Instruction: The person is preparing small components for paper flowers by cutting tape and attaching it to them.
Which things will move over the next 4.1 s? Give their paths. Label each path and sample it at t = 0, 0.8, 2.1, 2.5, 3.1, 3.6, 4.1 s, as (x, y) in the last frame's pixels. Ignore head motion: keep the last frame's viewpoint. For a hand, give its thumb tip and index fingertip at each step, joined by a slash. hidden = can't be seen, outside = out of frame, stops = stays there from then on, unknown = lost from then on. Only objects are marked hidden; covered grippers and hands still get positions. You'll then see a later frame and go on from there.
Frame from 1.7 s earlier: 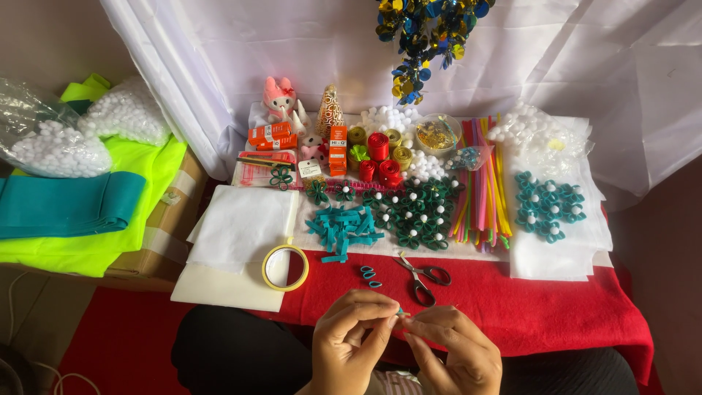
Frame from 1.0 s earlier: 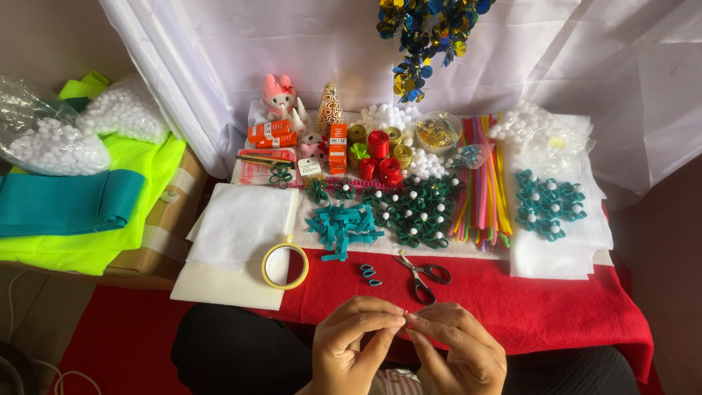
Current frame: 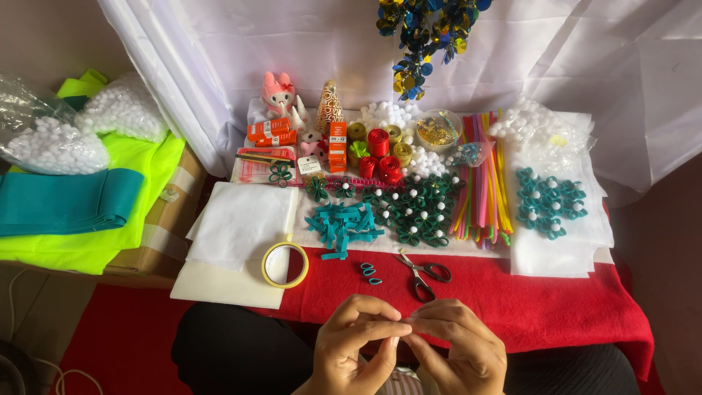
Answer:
left hand: (397, 338)/(409, 330) (364, 299)/(361, 290) (398, 255)/(409, 251) (399, 253)/(403, 255) (398, 251)/(401, 255) (399, 251)/(400, 254) (403, 253)/(406, 250)
right hand: (402, 341)/(408, 327) (428, 295)/(432, 276) stops

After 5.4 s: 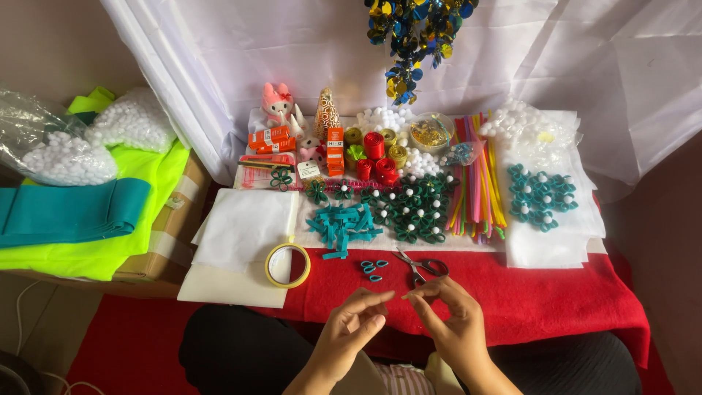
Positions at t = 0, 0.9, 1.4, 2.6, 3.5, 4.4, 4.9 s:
small yellow tape piece: (405, 296) (424, 301) (424, 296) (417, 265) (413, 271) stops
left hand: (382, 322)/(395, 295) (349, 242)/(343, 235) (337, 235)/(333, 230) (351, 248)/(352, 242) (324, 238)/(324, 226) (318, 231)/(319, 226) (320, 230)/(319, 225)
right hand: (413, 302)/(414, 301) (434, 313)/(429, 307) (434, 313)/(428, 301) (412, 288)/(412, 257) (418, 301)/(416, 274) stops

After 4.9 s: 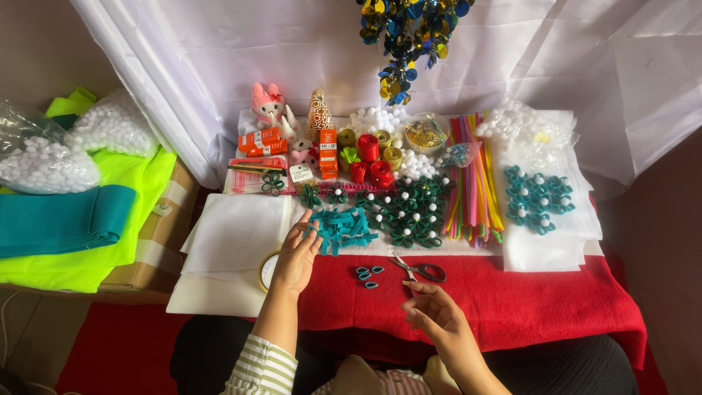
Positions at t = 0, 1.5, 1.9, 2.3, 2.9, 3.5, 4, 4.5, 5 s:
teal ribbon petal: (311, 227) (405, 310) (401, 309) (400, 305) (391, 302) stops
small yellow tape piece: (406, 283) (416, 266) (413, 266) (414, 266) (400, 303) stops
left hand: (312, 235)/(311, 231) (399, 323)/(396, 318) (397, 322)/(393, 317) (395, 316)/(394, 304) (389, 309)/(387, 299) (390, 312)/(388, 301) (391, 313)/(386, 303) (388, 318)/(386, 304) (388, 311)/(390, 300)
right hand: (412, 314)/(408, 286) (417, 309)/(422, 268) (414, 313)/(421, 268) (414, 312)/(422, 270) (415, 333)/(404, 303) (414, 332)/(400, 308) (415, 331)/(400, 307) (409, 331)/(398, 313) (400, 325)/(400, 312)

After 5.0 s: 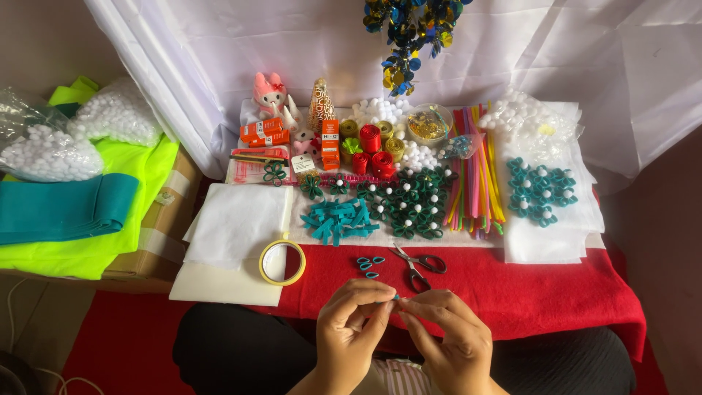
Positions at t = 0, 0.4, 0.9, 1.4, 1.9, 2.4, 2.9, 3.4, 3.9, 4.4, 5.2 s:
yellow tape roll: (282, 262) (282, 262) (282, 262) (282, 262) (282, 262) (282, 262) (282, 262) (288, 259) (318, 286) (383, 356) (393, 366)
black-handled scissors: (415, 264) (415, 264) (415, 264) (415, 264) (415, 264) (415, 264) (415, 264) (421, 263) (450, 290) (473, 344) (474, 348)
teal ribbon petal: (396, 297) (399, 302) (403, 312) (406, 317) (393, 290) (375, 281) (378, 270) (381, 259) stops
left hand: (391, 306)/(393, 295) (393, 313)/(394, 306) (396, 319)/(399, 312) (396, 324)/(406, 313) (383, 301)/(383, 292) (370, 293)/(370, 288) (379, 272)/(381, 270) (315, 274)/(290, 233) (323, 314)/(316, 259) (375, 383)/(391, 307) (377, 393)/(400, 323)
right hand: (403, 320)/(403, 307) (405, 322)/(407, 308) (407, 324)/(409, 311) (402, 325)/(409, 315) (408, 314)/(413, 287) (442, 268)/(443, 259) (439, 270)/(442, 263) (424, 285)/(433, 261) (457, 306)/(455, 298) (472, 379)/(475, 350) (480, 394)/(503, 353)

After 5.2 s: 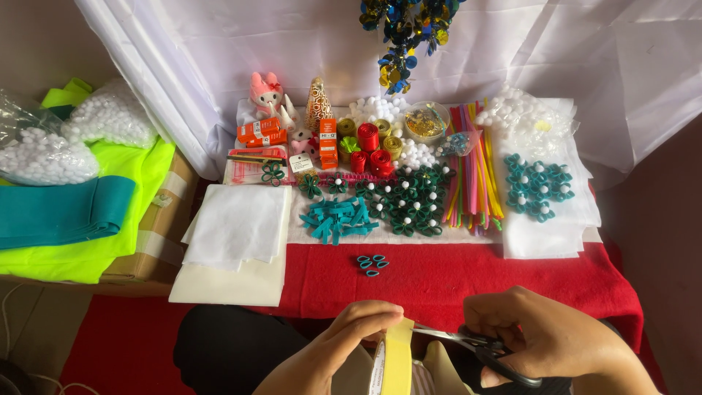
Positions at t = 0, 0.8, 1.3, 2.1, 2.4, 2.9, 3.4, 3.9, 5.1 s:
yellow tape roll: (393, 363) (395, 366) (397, 365) (396, 362) (396, 364) (399, 370) (338, 307) (283, 259) (283, 260)
black-handled scissors: (472, 343) (461, 343) (461, 342) (460, 340) (461, 340) (461, 341) (447, 302) (442, 289) (448, 297)
narrow yellow tape strip: hidden hidden hidden hidden hidden (411, 329) hidden hidden (402, 307)
left hand: (377, 391)/(398, 321) (379, 387)/(405, 324) (379, 383)/(407, 325) (379, 384)/(407, 324) (377, 383)/(405, 324) (378, 389)/(402, 323) (344, 350)/(331, 247) (315, 266)/(292, 227) (391, 313)/(395, 307)
right hand: (478, 390)/(500, 349) (469, 389)/(485, 352) (471, 386)/(485, 354) (473, 378)/(484, 355) (472, 374)/(485, 355) (471, 384)/(486, 351) (456, 324)/(451, 300) (433, 316)/(440, 292) (413, 313)/(425, 298)

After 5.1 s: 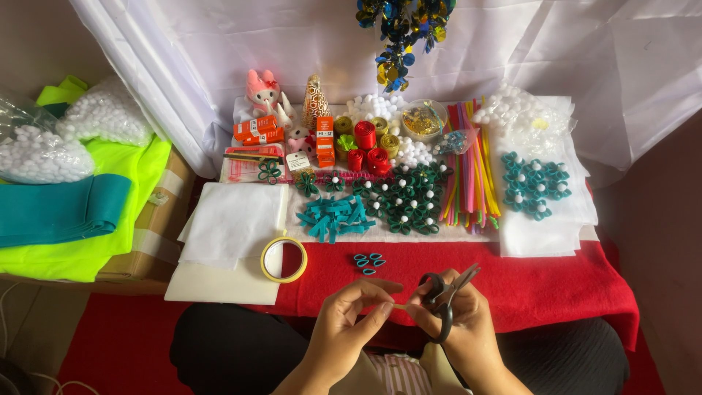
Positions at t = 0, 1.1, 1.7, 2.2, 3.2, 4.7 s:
black-handled scissors: (445, 296) (398, 331) (399, 331) (398, 331) (418, 269) (412, 260)
narrow yellow tape strip: (399, 306) (384, 288) (384, 287) (383, 287) (402, 250) (399, 246)
left hand: (388, 312)/(391, 307) (372, 300)/(375, 295) (371, 300)/(375, 293) (371, 298)/(375, 293) (345, 285)/(348, 268) (375, 297)/(379, 285)
right hand: (410, 312)/(423, 297) (387, 359)/(395, 343) (386, 356)/(397, 345) (386, 353)/(401, 346) (420, 284)/(432, 265) (399, 299)/(396, 298)

